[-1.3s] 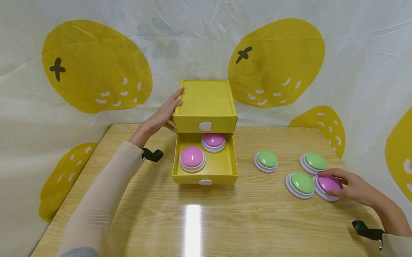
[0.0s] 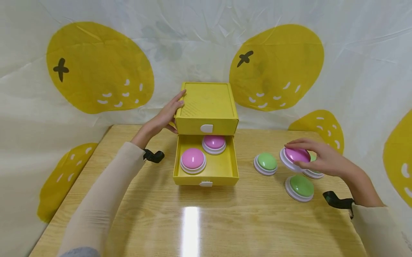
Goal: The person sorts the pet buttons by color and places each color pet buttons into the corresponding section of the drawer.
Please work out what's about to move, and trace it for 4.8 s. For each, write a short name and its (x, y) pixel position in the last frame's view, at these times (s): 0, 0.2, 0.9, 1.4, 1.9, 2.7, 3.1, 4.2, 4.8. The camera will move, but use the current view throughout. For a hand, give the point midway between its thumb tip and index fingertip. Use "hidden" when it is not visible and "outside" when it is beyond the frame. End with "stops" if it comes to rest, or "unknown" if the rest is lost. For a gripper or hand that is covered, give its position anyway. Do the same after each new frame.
pink pet button: (296, 157) (285, 152) (252, 148) (230, 153) (217, 159) (217, 164) (219, 164) (220, 166) (223, 163)
right hand: (296, 158) (286, 152) (251, 148) (227, 153) (217, 160) (217, 166) (218, 166) (220, 166) (220, 164)

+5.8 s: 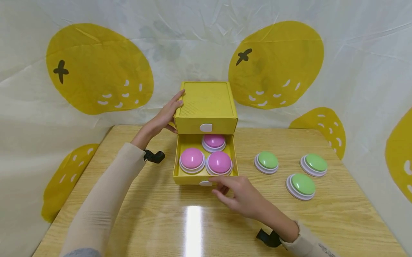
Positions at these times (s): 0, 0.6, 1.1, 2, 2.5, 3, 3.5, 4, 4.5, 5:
yellow drawer with white tab: (205, 162) (205, 162) (205, 162) (205, 154) (205, 151) (205, 149) (205, 147) (205, 144) stops
right hand: (215, 189) (209, 187) (210, 185) (209, 170) (208, 163) (208, 159) (208, 154) (207, 145) (208, 142) (210, 147)

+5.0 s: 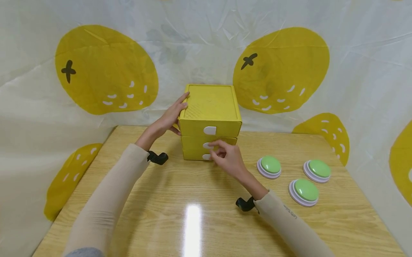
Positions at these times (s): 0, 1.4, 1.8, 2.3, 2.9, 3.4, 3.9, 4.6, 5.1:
yellow drawer with white tab: (206, 155) (207, 156) (208, 156) (207, 156) (208, 157) (208, 161) (207, 166) (207, 172) (206, 175)
right hand: (213, 150) (212, 158) (212, 158) (212, 158) (212, 160) (213, 167) (212, 178) (213, 191) (212, 196)

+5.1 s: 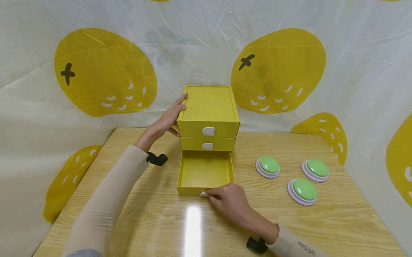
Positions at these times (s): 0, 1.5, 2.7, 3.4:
right hand: (211, 196) (259, 164) (269, 166) (269, 167)

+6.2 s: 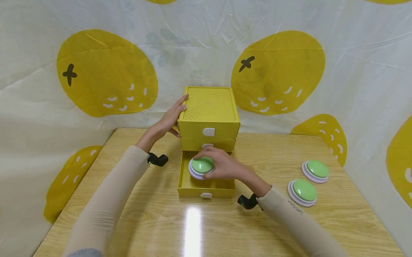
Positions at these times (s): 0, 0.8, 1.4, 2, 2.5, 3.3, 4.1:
green pet button: (202, 167) (197, 175) stops
right hand: (201, 170) (197, 177) (197, 177) (213, 169) (261, 156) (316, 160) (316, 169)

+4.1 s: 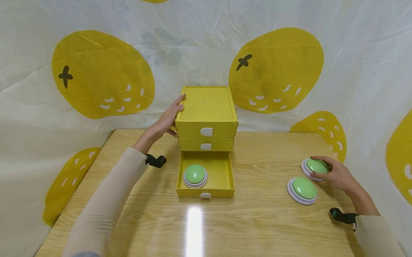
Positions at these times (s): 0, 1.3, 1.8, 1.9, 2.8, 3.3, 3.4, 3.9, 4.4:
green pet button: (315, 168) (284, 154) (260, 156) (255, 157) (222, 164) (218, 165) stops
right hand: (316, 167) (284, 156) (260, 160) (256, 161) (223, 169) (219, 170) stops

